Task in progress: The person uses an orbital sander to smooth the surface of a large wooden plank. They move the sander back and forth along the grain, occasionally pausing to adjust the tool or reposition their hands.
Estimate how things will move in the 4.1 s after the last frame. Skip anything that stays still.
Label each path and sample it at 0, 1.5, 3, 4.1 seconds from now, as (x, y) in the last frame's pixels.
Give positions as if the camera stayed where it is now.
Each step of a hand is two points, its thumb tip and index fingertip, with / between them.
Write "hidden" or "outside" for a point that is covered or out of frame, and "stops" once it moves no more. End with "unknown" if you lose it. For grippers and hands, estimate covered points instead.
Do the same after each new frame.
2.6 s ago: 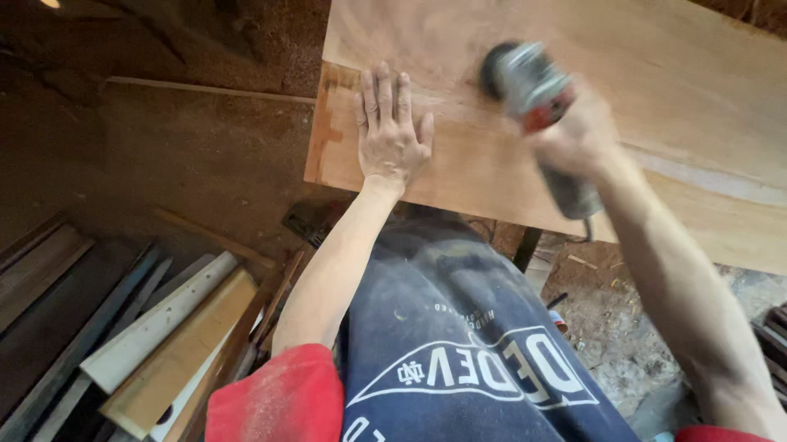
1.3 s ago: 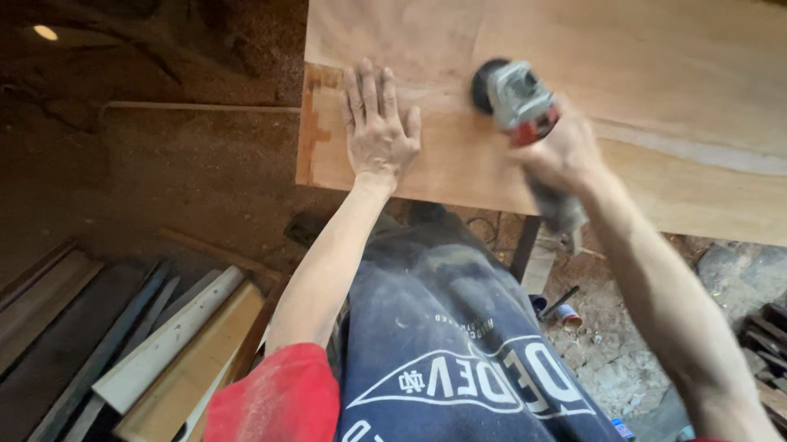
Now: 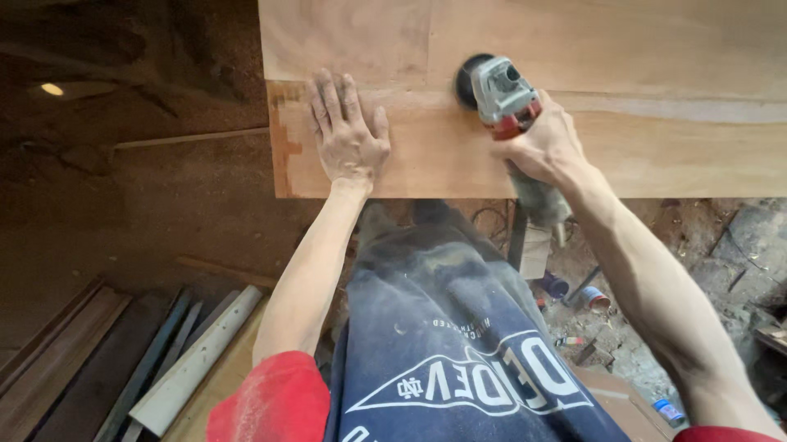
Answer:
grey and red electric sander: (516, 128) outside outside (513, 95)
left hand: (379, 107)/(344, 71) (376, 87)/(336, 50) (362, 76)/(321, 41) (363, 108)/(330, 84)
right hand: (503, 134)/(529, 81) outside outside (500, 97)/(495, 79)

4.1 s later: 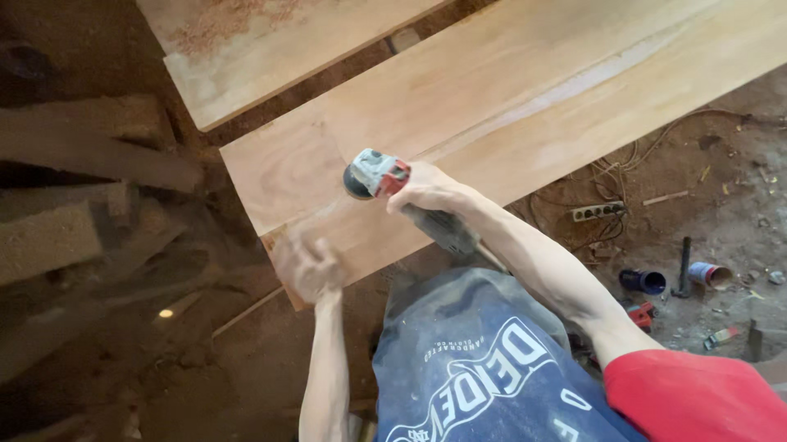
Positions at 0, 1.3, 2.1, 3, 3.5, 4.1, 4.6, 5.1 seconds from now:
grey and red electric sander: (406, 194) (487, 180) (377, 228) (386, 208) (386, 210) (379, 213) (378, 214) (378, 228)
left hand: (319, 242)/(291, 237) (359, 217)/(333, 215) (378, 237)/(384, 210) (394, 232)/(378, 213) (366, 221)/(352, 209) (354, 213)/(322, 201) (358, 217)/(317, 203) (375, 219)/(326, 209)
right hand: (389, 204)/(390, 187) (501, 164)/(477, 167) (395, 265)/(410, 205) (409, 246)/(416, 202) (405, 251)/(414, 205) (404, 253)/(411, 205) (403, 253)/(409, 207) (400, 274)/(397, 248)

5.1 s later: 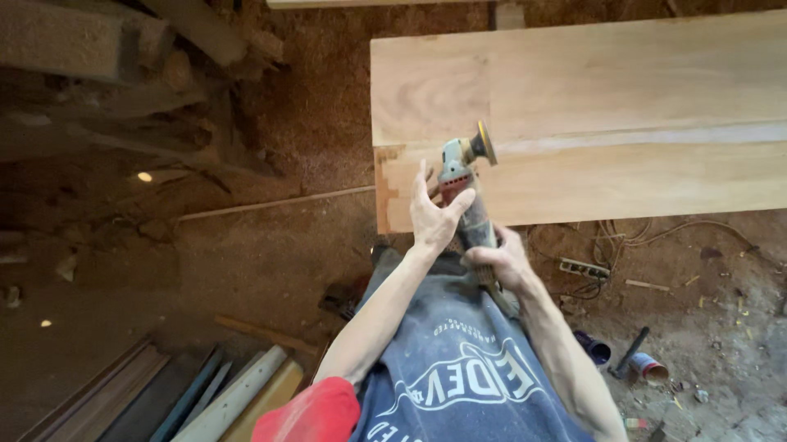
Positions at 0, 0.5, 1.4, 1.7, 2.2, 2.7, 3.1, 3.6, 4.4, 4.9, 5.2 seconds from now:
grey and red electric sander: (466, 200) (455, 201) (473, 208) (475, 210) (476, 213) (530, 189) (526, 195) (436, 202) (385, 197) (392, 181) (392, 178)
left hand: (472, 190)/(421, 158) (477, 189)/(436, 150) (494, 206)/(467, 157) (496, 211)/(474, 160) (496, 215)/(475, 165) (528, 237)/(486, 173) (537, 273)/(492, 219) (471, 266)/(426, 238) (442, 242)/(396, 223) (432, 237)/(404, 217) (404, 227)/(384, 214)
right hand: (470, 253)/(468, 227) (460, 258)/(455, 230) (533, 175)/(525, 137) (537, 193)/(547, 137) (542, 196)/(533, 168) (540, 207)/(510, 193) (545, 193)/(520, 190) (441, 192)/(447, 200) (374, 213)/(373, 189) (373, 191)/(373, 160) (397, 190)/(400, 160)

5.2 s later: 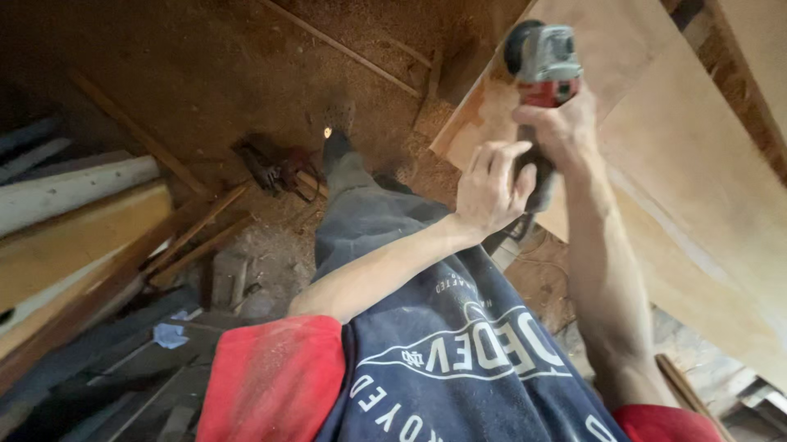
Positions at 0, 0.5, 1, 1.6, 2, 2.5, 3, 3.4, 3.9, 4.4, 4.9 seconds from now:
grey and red electric sander: (542, 108) (539, 122) (540, 164) (596, 258) (556, 224) (528, 218) (548, 261) (501, 225) (457, 194) (489, 191) (488, 182)
left hand: (531, 171)/(524, 146) (595, 131)/(594, 97) (604, 161)/(594, 155) (641, 267)/(651, 270) (602, 217)/(612, 218) (564, 207)/(571, 201) (584, 266)/(600, 268) (537, 226)/(556, 221) (497, 187)/(513, 178) (413, 104)/(422, 92) (413, 110)/(420, 98)
right hand: (519, 120)/(540, 90) (583, 102)/(557, 81) (516, 159)/(538, 141) (576, 244)/(605, 233) (542, 216)/(552, 210) (501, 214)/(509, 209) (537, 255)/(555, 244) (483, 228)/(511, 207) (443, 195)/(455, 177) (468, 192)/(498, 170) (455, 185)/(484, 160)

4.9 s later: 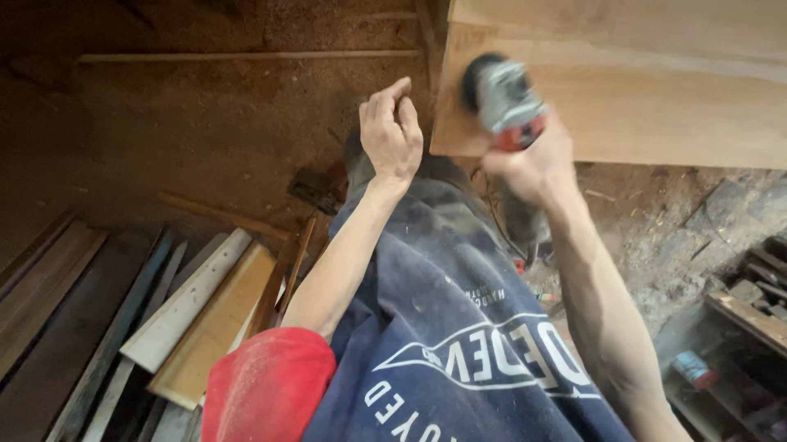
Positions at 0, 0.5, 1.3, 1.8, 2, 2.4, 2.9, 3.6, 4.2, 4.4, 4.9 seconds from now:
grey and red electric sander: (516, 138) (504, 94) (501, 90) (494, 122) (542, 136) (571, 151) (509, 131) (639, 162) (523, 189) (486, 200) (499, 108)
left hand: (405, 104)/(406, 87) (440, 112)/(426, 90) (440, 109)/(429, 91) (557, 94)/(552, 87) (606, 120)/(608, 112) (644, 127)/(639, 122) (560, 92)/(560, 85) (709, 145)/(715, 136) (565, 169)/(573, 154) (519, 176)/(523, 162) (527, 62)/(527, 41)
right hand: (480, 160)/(503, 115) (477, 109)/(506, 60) (482, 99)/(510, 48) (473, 135)/(494, 99) (525, 150)/(546, 124) (552, 155)/(580, 126) (479, 144)/(517, 105) (619, 157)/(648, 132) (505, 211)/(531, 169) (474, 214)/(497, 169) (490, 119)/(503, 59)

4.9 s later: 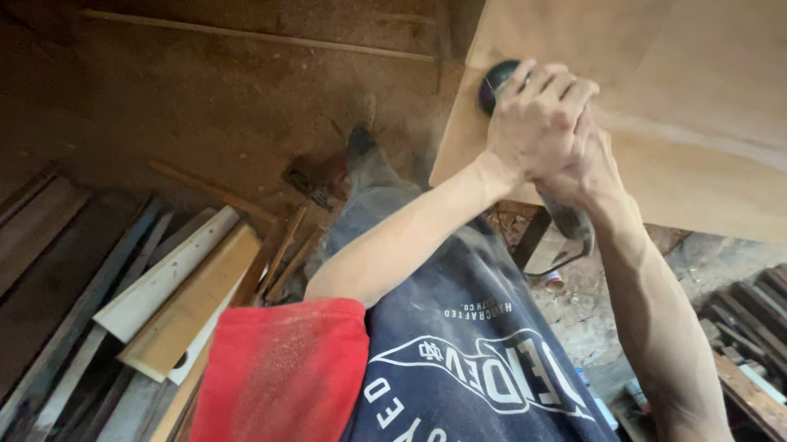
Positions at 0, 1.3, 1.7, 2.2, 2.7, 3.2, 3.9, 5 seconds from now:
grey and red electric sander: (541, 147) (536, 105) (538, 97) (556, 128) (546, 158) (532, 126) (582, 26) (617, 7)
left hand: (586, 111)/(590, 91) (451, 127)/(437, 107) (448, 124)/(430, 103) (450, 127)/(435, 105) (456, 134)/(444, 110) (457, 133)/(442, 106) (488, 120)/(461, 71) (500, 34)/outside
right hand: (527, 155)/(555, 100) (514, 125)/(532, 68) (509, 117)/(526, 68) (529, 143)/(559, 90) (535, 154)/(562, 113) (512, 121)/(548, 87) (544, 39)/(576, 6) (596, 1)/outside

